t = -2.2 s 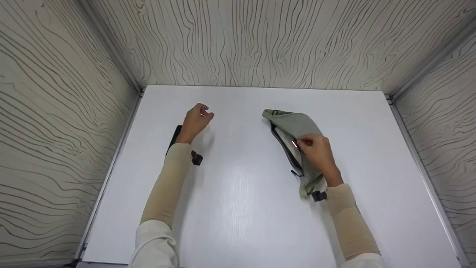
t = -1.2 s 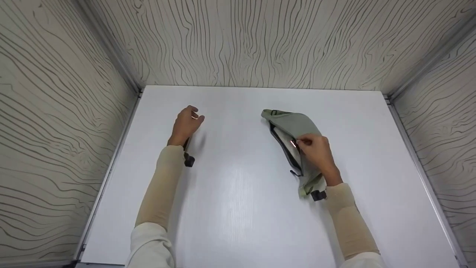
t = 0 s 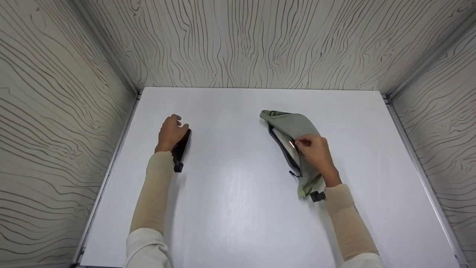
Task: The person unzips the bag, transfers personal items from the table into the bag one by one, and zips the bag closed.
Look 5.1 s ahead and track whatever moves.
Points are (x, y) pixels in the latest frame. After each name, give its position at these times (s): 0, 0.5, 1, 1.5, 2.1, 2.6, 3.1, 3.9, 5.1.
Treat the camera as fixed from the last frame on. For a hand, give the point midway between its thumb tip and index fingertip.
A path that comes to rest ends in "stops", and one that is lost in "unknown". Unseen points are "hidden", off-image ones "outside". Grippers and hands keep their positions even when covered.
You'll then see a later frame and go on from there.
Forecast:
left hand: (190, 128) (183, 134) (181, 143) (185, 148) (187, 150) (185, 146) (188, 144) stops

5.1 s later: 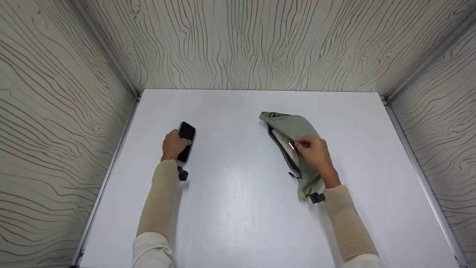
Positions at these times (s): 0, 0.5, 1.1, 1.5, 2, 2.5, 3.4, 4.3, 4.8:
black smartphone: (185, 142) (187, 142) (191, 139) (193, 138) (198, 138) (203, 138) (210, 137) (220, 137) (224, 138)
left hand: (191, 144) (193, 143) (197, 141) (200, 140) (205, 140) (211, 140) (217, 139) (227, 139) (231, 139)

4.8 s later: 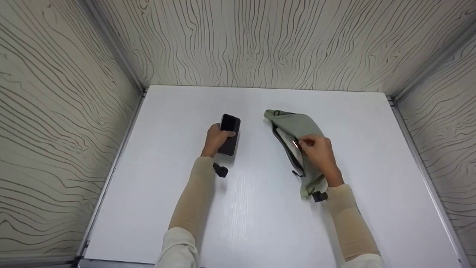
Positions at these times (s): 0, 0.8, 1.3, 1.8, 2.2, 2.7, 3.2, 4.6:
black smartphone: (228, 135) (236, 136) (241, 137) (248, 141) (251, 142) (257, 143) (263, 145) (278, 147)
left hand: (235, 136) (243, 138) (247, 139) (255, 143) (259, 144) (264, 145) (271, 148) (286, 151)

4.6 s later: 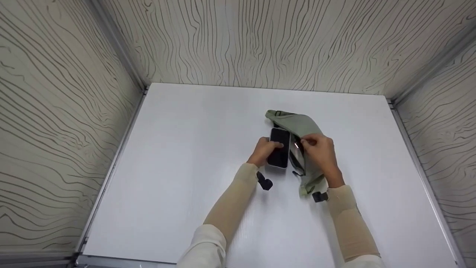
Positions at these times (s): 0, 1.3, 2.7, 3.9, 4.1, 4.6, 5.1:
black smartphone: (279, 147) (291, 146) (295, 144) (298, 149) (298, 149) (298, 148) hidden
left hand: (286, 151) (295, 149) (302, 150) stops

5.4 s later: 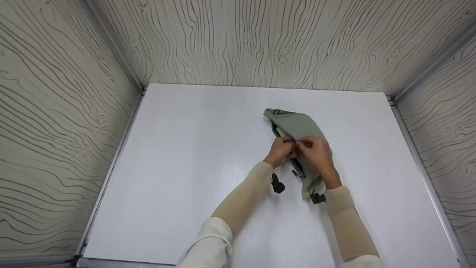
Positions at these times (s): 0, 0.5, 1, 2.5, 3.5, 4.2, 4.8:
sage green waist bag: (302, 145) (302, 145) (303, 146) (304, 146) (294, 146) (281, 141) (271, 139)
left hand: (301, 153) (298, 153) (290, 142) (282, 132) (268, 134) (253, 142) (244, 146)
right hand: (304, 149) (302, 153) (307, 152) (336, 163) (329, 154) (316, 144) (304, 137)

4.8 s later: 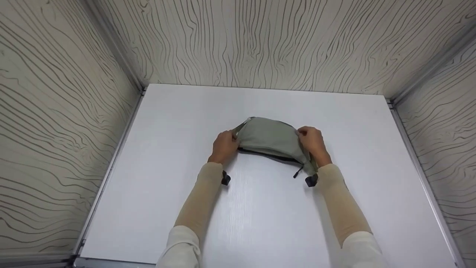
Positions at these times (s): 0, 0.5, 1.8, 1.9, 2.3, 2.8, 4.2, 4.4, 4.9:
left hand: (243, 147) (238, 148) (245, 146) (249, 147) (262, 155) (275, 162) (297, 175) (300, 176) (302, 174)
right hand: (303, 138) (297, 136) (303, 143) (303, 144) (305, 148) (308, 153) (309, 161) stops

